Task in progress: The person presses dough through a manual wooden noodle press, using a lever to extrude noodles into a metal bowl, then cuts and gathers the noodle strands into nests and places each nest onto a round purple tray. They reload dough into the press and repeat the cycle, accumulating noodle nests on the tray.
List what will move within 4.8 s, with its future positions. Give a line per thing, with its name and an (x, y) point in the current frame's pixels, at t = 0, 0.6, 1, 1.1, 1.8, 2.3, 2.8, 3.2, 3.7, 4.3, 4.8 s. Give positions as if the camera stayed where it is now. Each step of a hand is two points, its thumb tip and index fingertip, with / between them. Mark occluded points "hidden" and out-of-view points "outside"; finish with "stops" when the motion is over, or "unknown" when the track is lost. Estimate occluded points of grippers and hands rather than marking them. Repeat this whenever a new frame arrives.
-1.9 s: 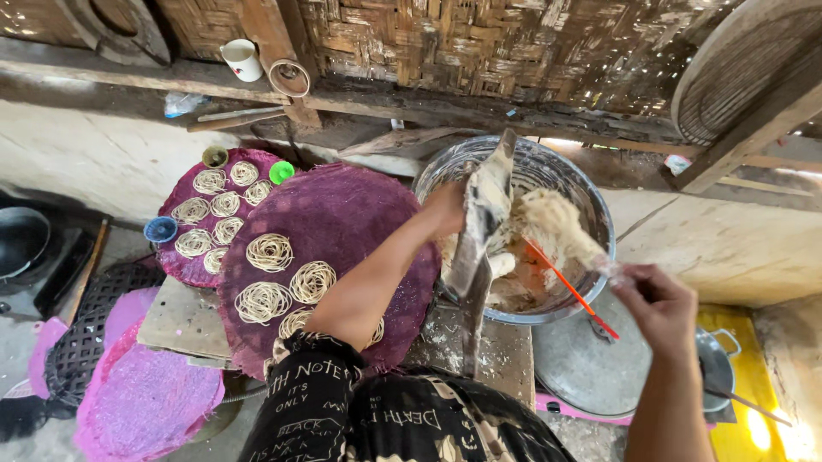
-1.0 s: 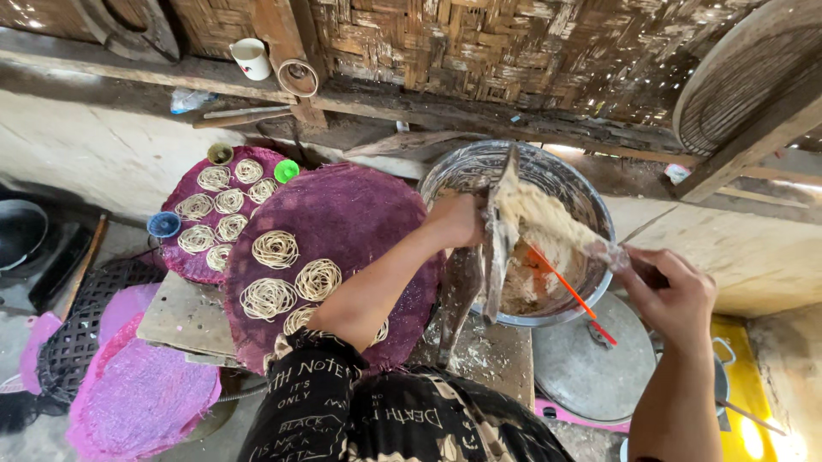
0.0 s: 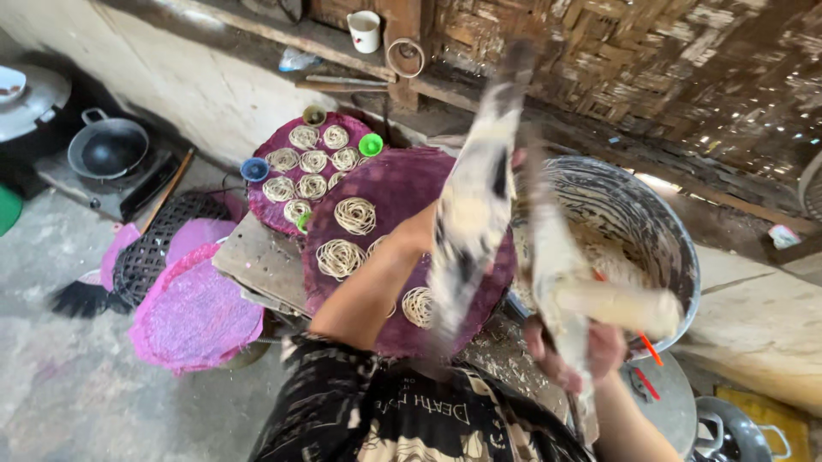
wooden press half with metal barrel: (473, 212) (469, 263) (469, 236) (462, 232) (463, 241) (457, 232) (446, 238) (467, 248) (492, 255) (496, 263) (483, 279)
wooden press plunger with handles: (563, 282) (524, 251) (515, 225) (530, 217) (504, 223) (499, 218) (482, 232) (507, 248) (530, 250) (535, 270) (519, 289)
left hand: (470, 247)/(490, 213) (468, 282)/(467, 262) (477, 264)/(479, 229) (464, 268)/(483, 174) (378, 109)/(423, 101) (376, 97)/(413, 111) (357, 108)/(387, 121) (406, 126)/(429, 140) (435, 130)/(454, 144) (429, 138)/(449, 161) (420, 152)/(440, 181)
right hand: (616, 306)/(525, 304) (505, 322)/(545, 250) (528, 312)/(525, 238) (558, 327)/(508, 273) (548, 267)/(513, 269) (566, 303)/(547, 273) (546, 317)/(527, 308) (564, 321)/(545, 312) (585, 320)/(555, 321) (598, 352)/(585, 352) (571, 366)/(562, 367)

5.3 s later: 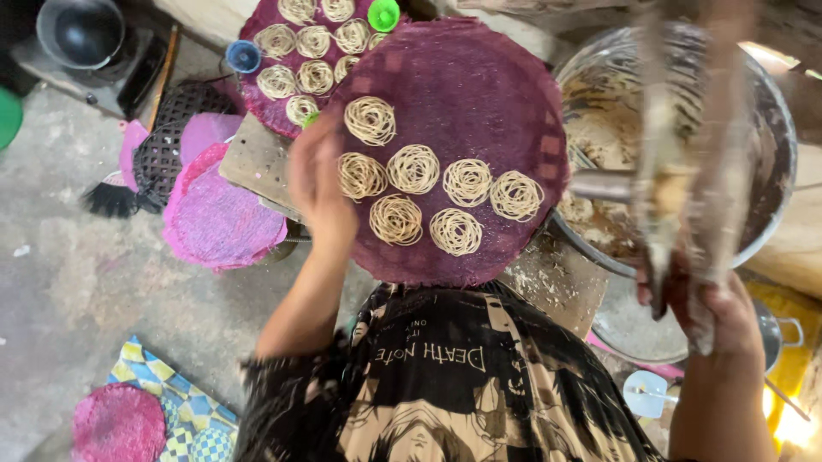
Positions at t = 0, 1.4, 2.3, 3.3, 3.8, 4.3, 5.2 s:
wooden press half with metal barrel: (658, 190) (554, 160) (497, 66) (495, 106) (513, 124) (509, 123) (495, 166)
wooden press plunger with handles: (714, 193) (607, 142) (530, 36) (525, 90) (543, 104) (542, 108) (519, 155)
large round dark purple tray: (444, 151) (425, 127) stops
left hand: (330, 153)/(332, 131) outside outside outside outside outside (380, 4)/outside
right hand: (720, 298)/(669, 249) (650, 261)/(606, 211) (593, 95)/(584, 125) (585, 148)/(576, 171) (611, 164)/(580, 198) (608, 163)/(599, 195) (582, 210)/(576, 230)

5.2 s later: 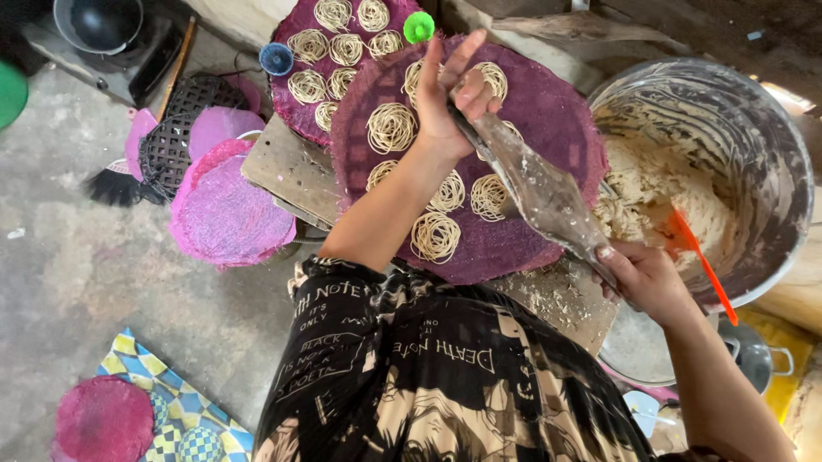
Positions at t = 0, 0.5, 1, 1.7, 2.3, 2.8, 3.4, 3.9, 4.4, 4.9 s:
wooden press half with metal barrel: (524, 203) (578, 159) (643, 172) (519, 175) (422, 184) (348, 184) (377, 200) (502, 183) (603, 222) (575, 169)
wooden press plunger with handles: (550, 195) (607, 141) (667, 226) (758, 248) (603, 219) (544, 228) (567, 249) (548, 248) (531, 266) (569, 231)
dough-covered wooden spatula: (658, 271) (658, 271) (658, 271) (658, 271) (612, 231) (749, 222) (681, 234) (714, 226) (741, 253) (744, 239)
left hand: (429, 40)/(482, 32) (567, 167)/(573, 108) (609, 171)/(614, 159) (612, 196)/(621, 169) (474, 217)/(479, 165) (398, 223)/(407, 173) (424, 247)/(438, 191) (535, 213)/(541, 158) (582, 227)/(592, 201) (566, 182)/(565, 159)
right hand: (603, 250)/(595, 268) (629, 220)/(601, 241) (656, 214)/(676, 188) (820, 312)/outside (628, 266)/(636, 261) (773, 255)/(768, 253) (694, 246)/(693, 241) (743, 275)/(714, 260) (788, 280)/(788, 236) outside

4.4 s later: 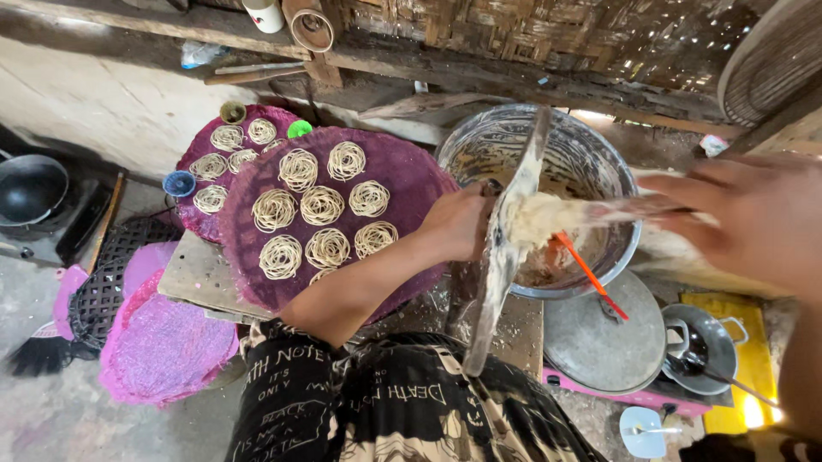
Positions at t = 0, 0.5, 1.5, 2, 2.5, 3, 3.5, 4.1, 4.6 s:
wooden press half with metal barrel: (510, 228) (476, 194) (474, 202) (513, 225) (461, 192) (513, 224) (470, 192) (505, 200) (517, 211)
wooden press plunger with handles: (465, 289) (492, 250) (485, 266) (478, 287) (487, 272) (478, 291) (490, 263) (515, 265) (491, 262)
dough-covered wooden spatula: (610, 210) (599, 194) (595, 215) (592, 232) (582, 201) (612, 220) (604, 209) (586, 194) (554, 196)
left hand: (494, 238)/(494, 214) (472, 207)/(465, 189) (473, 217)/(467, 200) (500, 233)/(497, 213) (471, 206)/(478, 176) (497, 237)/(496, 213) (474, 203)/(468, 190) (497, 198)/(489, 181) (492, 212)/(493, 196)
right hand: (658, 223)/(640, 187) (675, 214)/(685, 191) (659, 244)/(650, 221) (599, 242)/(586, 227) (638, 221)/(651, 211) (659, 223)/(661, 205) (690, 254)/(701, 226) (614, 239)/(629, 233) (577, 231)/(591, 224)

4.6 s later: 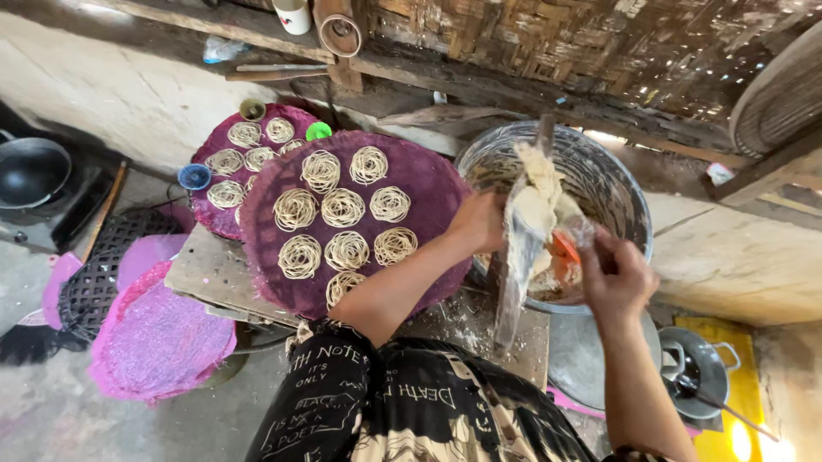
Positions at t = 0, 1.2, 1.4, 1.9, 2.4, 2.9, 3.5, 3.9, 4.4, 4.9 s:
wooden press half with metal barrel: (527, 225) (471, 167) (420, 143) (413, 163) (439, 244) (455, 233) (530, 299) (464, 257) (451, 260) (437, 270)
wooden press plunger with handles: (498, 272) (492, 269) (482, 248) (514, 265) (534, 230) (504, 228) (612, 276) (520, 231) (506, 244) (488, 265)
dough-covered wooden spatula: (565, 212) (577, 233) (606, 214) hidden hidden hidden hidden hidden hidden (596, 289)
left hand: (502, 224)/(504, 209) (495, 196)/(498, 179) (445, 180)/(453, 165) (448, 204)/(476, 148) (433, 262)/(442, 233) (459, 252)/(454, 223) (468, 203)/(466, 85) (378, 118)/(426, 105) (341, 123)/(383, 133) (323, 133)/(362, 152)
right hand: (587, 247)/(600, 241) (587, 249)/(592, 238) (620, 247)/(623, 238) (527, 299)/(514, 249) (511, 286)/(556, 197) (495, 304)/(517, 196) (649, 344)/(533, 345) (595, 299)/(524, 294) (613, 343)/(561, 301) (583, 363)/(538, 327)

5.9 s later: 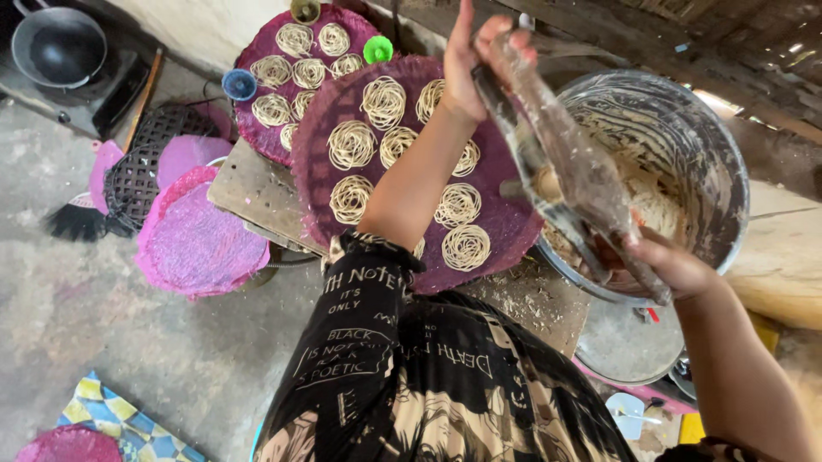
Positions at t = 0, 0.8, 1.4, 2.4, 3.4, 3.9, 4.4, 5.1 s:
wooden press half with metal barrel: (542, 182) (538, 182) (559, 182) (530, 143) (551, 117) (510, 97) (513, 95) (511, 112)
wooden press plunger with handles: (588, 177) (587, 193) (609, 190) (561, 132) (584, 104) (532, 82) (532, 72) (529, 98)
left hand: (463, 5)/(501, 30) outside/(487, 31) (496, 3)/(538, 25) outside outside outside outside outside
right hand: (634, 243)/(603, 236) (628, 270)/(616, 256) (653, 277)/(630, 274) (606, 208)/(606, 214) (644, 163)/(616, 194) (583, 118)/(578, 156) (586, 120)/(589, 134) (580, 144)/(578, 153)

